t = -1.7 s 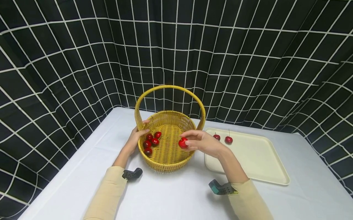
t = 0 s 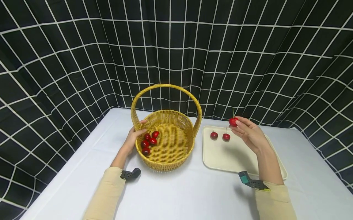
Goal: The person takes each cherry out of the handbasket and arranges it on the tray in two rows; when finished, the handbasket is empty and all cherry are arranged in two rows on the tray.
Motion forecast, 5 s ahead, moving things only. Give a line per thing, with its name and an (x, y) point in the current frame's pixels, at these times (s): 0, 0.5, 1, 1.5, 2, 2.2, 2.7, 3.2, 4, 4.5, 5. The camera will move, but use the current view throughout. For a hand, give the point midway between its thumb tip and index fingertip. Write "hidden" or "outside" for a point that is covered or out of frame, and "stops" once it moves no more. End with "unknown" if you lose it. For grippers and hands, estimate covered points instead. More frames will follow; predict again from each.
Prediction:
red cherry: (234, 122) (239, 124) (240, 131) (239, 137) (238, 139) stops
right hand: (239, 121) (245, 123) (246, 130) (243, 135) (244, 137) (243, 137) (244, 137) (246, 137) (249, 138) (255, 133) (255, 122)

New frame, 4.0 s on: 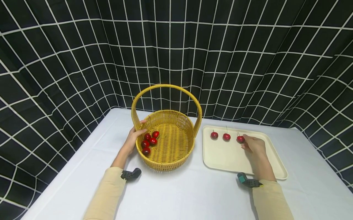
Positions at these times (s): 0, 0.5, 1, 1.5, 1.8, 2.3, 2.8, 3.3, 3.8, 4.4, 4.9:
right hand: (249, 138) (256, 133) (255, 121) (249, 118) (240, 118) (229, 118) (209, 125) (187, 131) (176, 132) (168, 134) (163, 140)

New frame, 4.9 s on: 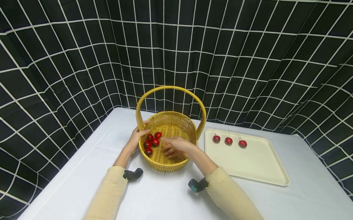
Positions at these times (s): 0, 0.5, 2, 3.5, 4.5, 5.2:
dark red cherry: (148, 152) (148, 152) (149, 152) (155, 146) (194, 140) (236, 131)
right hand: (166, 141) (159, 142) (151, 152) (156, 146) (196, 140) (239, 130)

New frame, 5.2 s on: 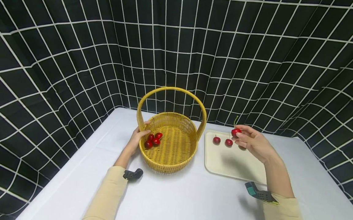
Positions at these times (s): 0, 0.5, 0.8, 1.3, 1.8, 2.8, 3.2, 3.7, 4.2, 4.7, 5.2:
dark red cherry: (236, 133) (249, 134) (252, 138) (256, 146) stops
right hand: (239, 131) (252, 132) (255, 136) (258, 145) (258, 148) (264, 148) (264, 148) (265, 148) (272, 149) (276, 134) (276, 123)

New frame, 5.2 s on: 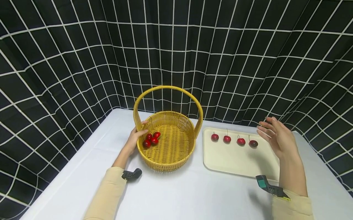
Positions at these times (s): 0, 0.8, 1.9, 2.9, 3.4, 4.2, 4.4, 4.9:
right hand: (272, 118) (237, 116) (183, 122) (160, 130) (153, 134) (146, 147) (148, 146) (152, 144)

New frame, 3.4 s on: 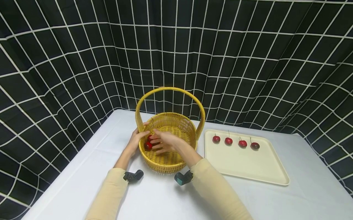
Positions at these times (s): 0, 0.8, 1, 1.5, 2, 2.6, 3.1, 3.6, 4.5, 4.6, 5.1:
red cherry: (148, 145) (148, 149) (150, 147) (154, 145) (163, 140) (182, 132) (207, 128) (219, 138) (217, 152) stops
right hand: (155, 135) (148, 148) (150, 148) (154, 146) (165, 139) (184, 133) (209, 127) (222, 136) (219, 152) (220, 152) (223, 149)

